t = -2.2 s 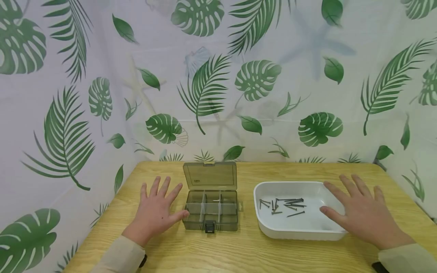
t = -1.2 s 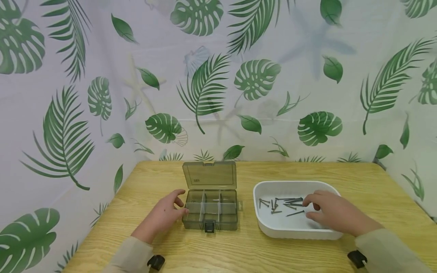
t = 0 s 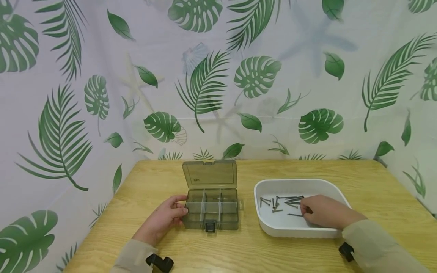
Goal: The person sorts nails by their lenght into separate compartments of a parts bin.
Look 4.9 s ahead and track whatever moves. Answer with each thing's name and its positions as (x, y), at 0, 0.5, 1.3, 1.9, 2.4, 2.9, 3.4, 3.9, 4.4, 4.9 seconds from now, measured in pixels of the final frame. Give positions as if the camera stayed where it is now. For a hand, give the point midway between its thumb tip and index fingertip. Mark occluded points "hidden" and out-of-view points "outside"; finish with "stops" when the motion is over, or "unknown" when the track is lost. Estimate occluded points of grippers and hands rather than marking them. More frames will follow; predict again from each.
long dark nail: (296, 215) (293, 205) (258, 202) (233, 207) (226, 218) stops
right hand: (305, 210) (303, 205) (272, 203) (249, 205) (242, 206) (256, 199) (279, 196) (296, 200) (300, 203) (303, 206)

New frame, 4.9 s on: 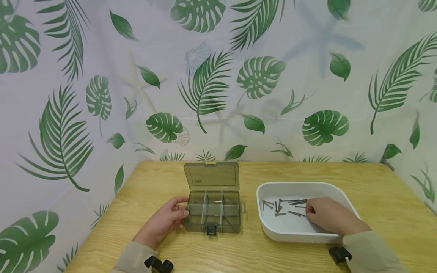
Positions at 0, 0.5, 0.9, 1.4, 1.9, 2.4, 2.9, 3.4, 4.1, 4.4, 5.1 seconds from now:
long dark nail: (297, 214) (297, 205) (285, 202) (258, 205) (235, 209) (229, 221) stops
right hand: (307, 209) (306, 206) (295, 203) (271, 204) (251, 207) (243, 206) (251, 201) (270, 196) (298, 200) (304, 202) (307, 208)

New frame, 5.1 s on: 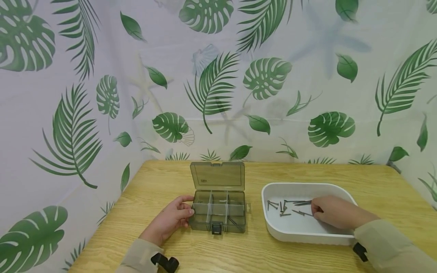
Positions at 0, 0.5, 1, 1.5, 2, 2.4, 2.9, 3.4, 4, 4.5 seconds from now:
long dark nail: (307, 214) (306, 206) (288, 204) (262, 202) (241, 200) (236, 204) stops
long dark nail: hidden hidden hidden hidden (304, 204) (304, 204) (304, 204) (304, 204) (304, 204) (311, 213)
right hand: (313, 209) (312, 205) (295, 203) (273, 199) (255, 197) (247, 195) (252, 192) (280, 191) (310, 202) (312, 208)

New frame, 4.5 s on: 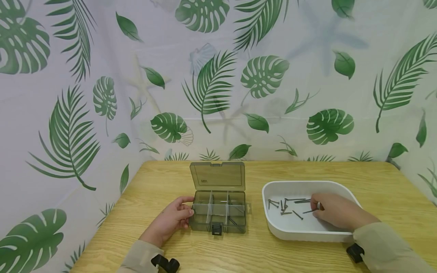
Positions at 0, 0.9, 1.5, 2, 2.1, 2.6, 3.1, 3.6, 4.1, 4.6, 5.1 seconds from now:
long dark nail: (311, 211) (302, 204) (283, 201) (264, 202) (260, 201) (239, 197) (235, 199) (234, 203) stops
right hand: (312, 206) (307, 203) (290, 199) (273, 198) (269, 198) (250, 193) (246, 192) (257, 193) (279, 194) (307, 198) (309, 203)

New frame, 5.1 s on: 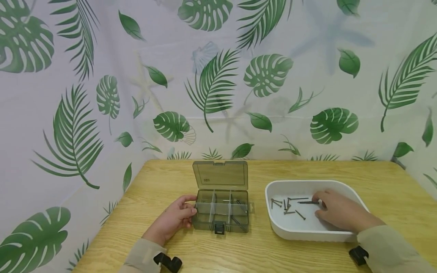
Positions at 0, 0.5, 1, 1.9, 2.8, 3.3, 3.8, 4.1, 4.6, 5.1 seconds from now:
long dark nail: (308, 202) (309, 213) (307, 207) (270, 207) (239, 213) (236, 220) stops
long dark nail: (309, 202) (311, 213) stops
right hand: (313, 203) (316, 207) (314, 204) (277, 202) (247, 206) (255, 203) (279, 197) (296, 200) (312, 207) (314, 209)

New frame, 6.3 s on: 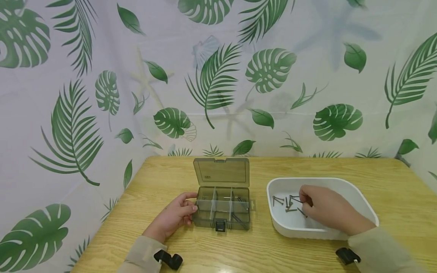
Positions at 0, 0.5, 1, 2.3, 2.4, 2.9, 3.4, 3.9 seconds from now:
long dark nail: (297, 200) (273, 201) (254, 199) (239, 199) stops
right hand: (303, 199) (284, 199) (266, 196) (256, 188) (260, 188) (293, 192) (302, 204) (306, 206)

